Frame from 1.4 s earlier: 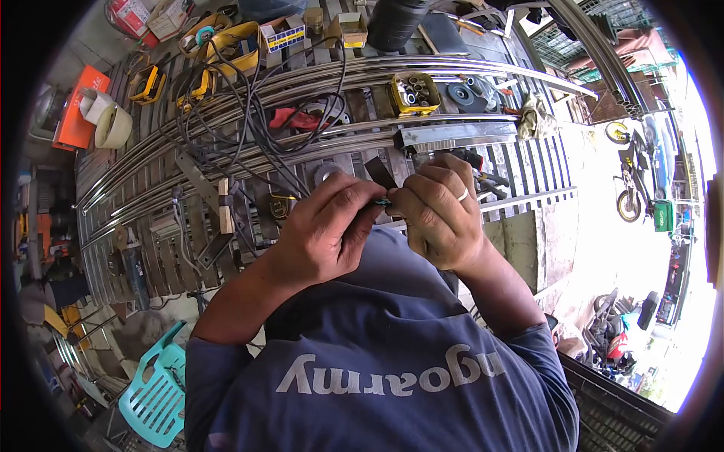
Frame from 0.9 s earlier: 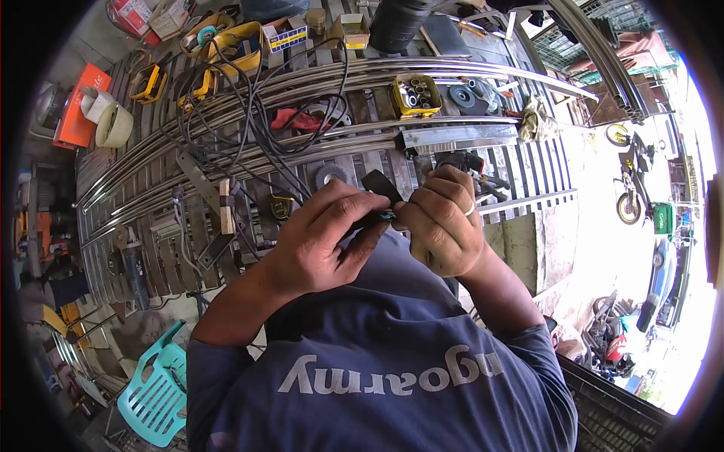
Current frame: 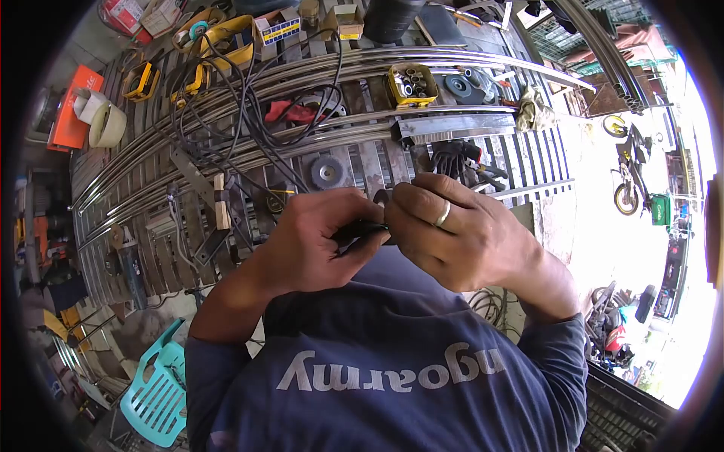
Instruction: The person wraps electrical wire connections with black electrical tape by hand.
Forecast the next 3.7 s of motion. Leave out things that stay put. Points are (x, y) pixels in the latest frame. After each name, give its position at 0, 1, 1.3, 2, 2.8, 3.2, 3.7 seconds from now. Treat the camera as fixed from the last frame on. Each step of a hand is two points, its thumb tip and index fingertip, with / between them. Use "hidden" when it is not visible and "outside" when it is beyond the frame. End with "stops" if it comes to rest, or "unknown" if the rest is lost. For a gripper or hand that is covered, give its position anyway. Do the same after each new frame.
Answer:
black electrical tape roll: (384, 201) (394, 229) (385, 227) (391, 186) (396, 170) (391, 208) (385, 195)
black cable with green wire splice: (371, 228) (379, 242) (383, 234) (363, 155) (358, 181) (365, 206) (363, 185)
left hand: (378, 238)/(378, 220) (385, 251)/(390, 233) (379, 240)/(384, 223) (369, 164)/(376, 145) (352, 179)/(364, 171) (373, 214)/(378, 202) (375, 190)/(372, 176)
right hand: (419, 240)/(401, 223) (421, 247)/(408, 232) (408, 244)/(398, 211) (361, 222)/(384, 181) (377, 212)/(407, 194) (387, 157)/(400, 157) (386, 198)/(387, 162)

